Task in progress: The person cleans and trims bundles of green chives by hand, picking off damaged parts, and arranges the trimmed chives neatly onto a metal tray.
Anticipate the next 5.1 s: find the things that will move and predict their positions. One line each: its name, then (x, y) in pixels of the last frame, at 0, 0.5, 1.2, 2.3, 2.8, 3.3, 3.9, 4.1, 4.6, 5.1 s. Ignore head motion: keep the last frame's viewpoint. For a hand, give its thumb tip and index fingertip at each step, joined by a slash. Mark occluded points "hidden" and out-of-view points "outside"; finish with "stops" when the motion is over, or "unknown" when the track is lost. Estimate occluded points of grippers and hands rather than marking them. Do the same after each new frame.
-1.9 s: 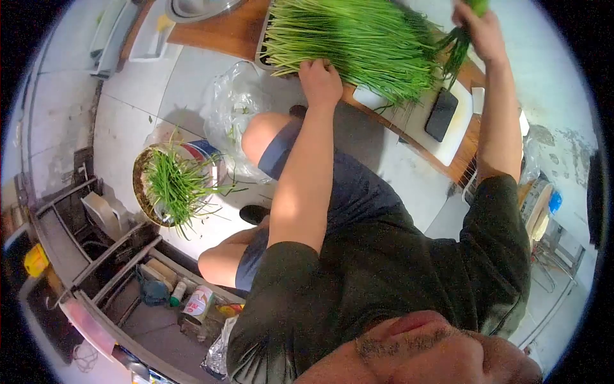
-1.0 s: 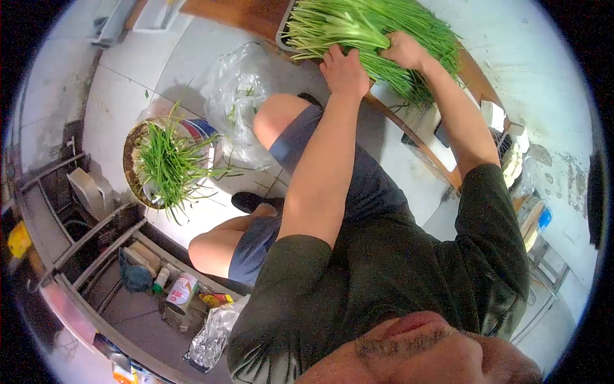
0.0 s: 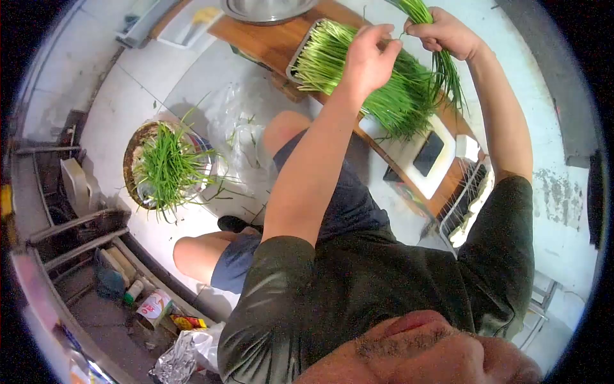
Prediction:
bunch of green chives: (435, 40) (457, 29) (407, 64) (454, 88) (376, 76) (356, 85) (349, 85) (358, 81) (389, 80) (352, 80)
left hand: (394, 42)/(391, 38) (240, 69)/(233, 62) (153, 157)/(145, 158) (155, 170)/(151, 169) (165, 177)/(163, 174) (164, 186)/(166, 185) (343, 91)/(341, 92) stops
right hand: (411, 31)/(412, 33) outside (412, 78)/(416, 73) (441, 72)/(437, 70) (366, 76)/(368, 67) (349, 90)/(355, 78) (349, 90)/(350, 79) (352, 86)/(352, 79) (371, 66)/(371, 69) (348, 89)/(353, 80)

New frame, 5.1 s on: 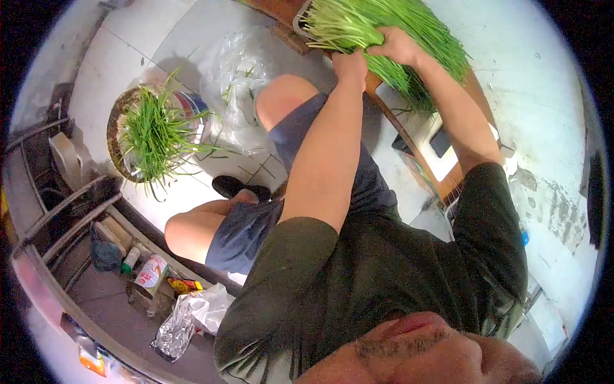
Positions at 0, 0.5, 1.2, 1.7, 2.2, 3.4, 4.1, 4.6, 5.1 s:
bunch of green chives: (374, 40) (390, 37) (381, 40) (388, 36) (426, 48) (547, 121) (530, 31) outside (196, 141)
left hand: (356, 49)/(354, 52) (361, 49)/(349, 51) (368, 44)/(351, 46) (359, 44)/(348, 52) (366, 53)/(349, 51) (380, 63)/(370, 55) outside outside (167, 150)/(172, 147)
right hand: (369, 50)/(375, 39) (380, 41)/(381, 33) (380, 49)/(376, 37) (383, 43)/(380, 33) (415, 33)/(410, 26) (566, 106)/(564, 96) unknown

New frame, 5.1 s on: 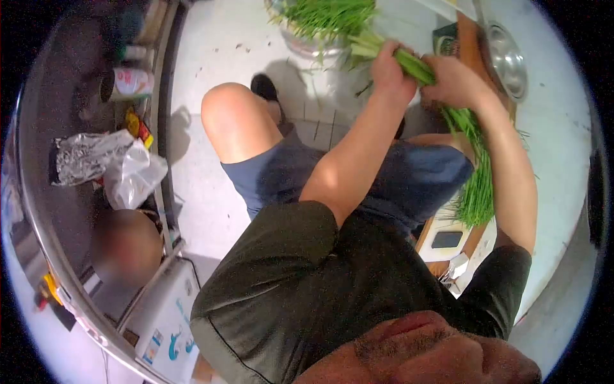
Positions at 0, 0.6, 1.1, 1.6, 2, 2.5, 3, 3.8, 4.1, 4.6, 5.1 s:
bunch of green chives: (418, 71) (359, 145) (346, 142) (341, 133) (305, 79) (348, 16) (387, 11) outside outside outside outside
left hand: (392, 41)/(397, 46) (338, 119)/(344, 121) (329, 114)/(337, 122) (320, 110)/(324, 113) (282, 53)/(285, 56) (369, 3)/outside outside outside outside outside (445, 15)/(456, 22)
right hand: (429, 91)/(422, 66) (331, 128)/(338, 131) (324, 128)/(326, 130) (322, 123)/(324, 119) (308, 98)/(313, 76) (352, 6)/outside outside unknown

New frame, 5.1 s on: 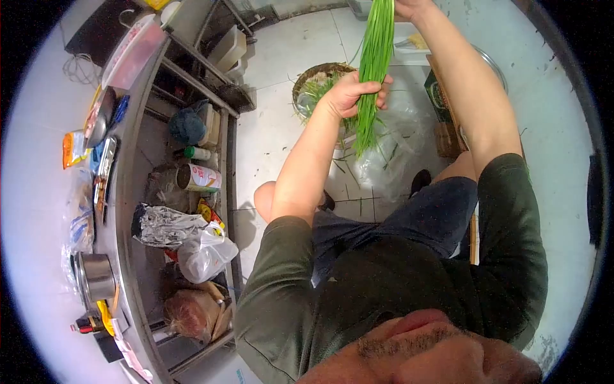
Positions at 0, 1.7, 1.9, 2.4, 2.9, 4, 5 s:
bunch of green chives: (376, 53) (397, 42) (397, 39) (378, 45) (360, 56) (371, 69) (357, 76)
left hand: (376, 82)/(389, 80) (345, 77)/(323, 69) (338, 75)/(327, 68) (367, 47)/(356, 30) (376, 51)/(376, 49) (348, 68)/(346, 59) (339, 81)/(339, 71)
right hand: outside outside outside outside (348, 1)/(351, 5) (363, 4)/(367, 10) (346, 15)/(349, 20)

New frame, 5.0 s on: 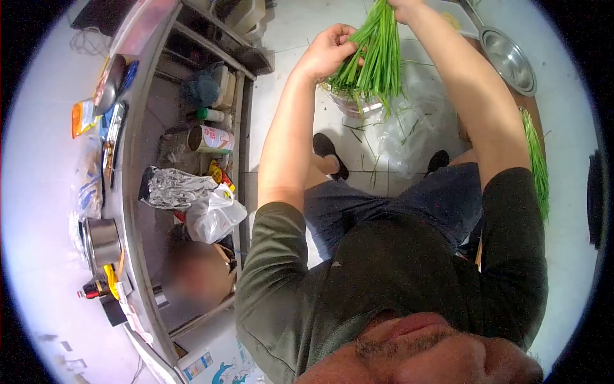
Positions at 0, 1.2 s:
bunch of green chives: (380, 43) (420, 41)
left hand: (359, 46)/(360, 36) (384, 59)/(379, 50)

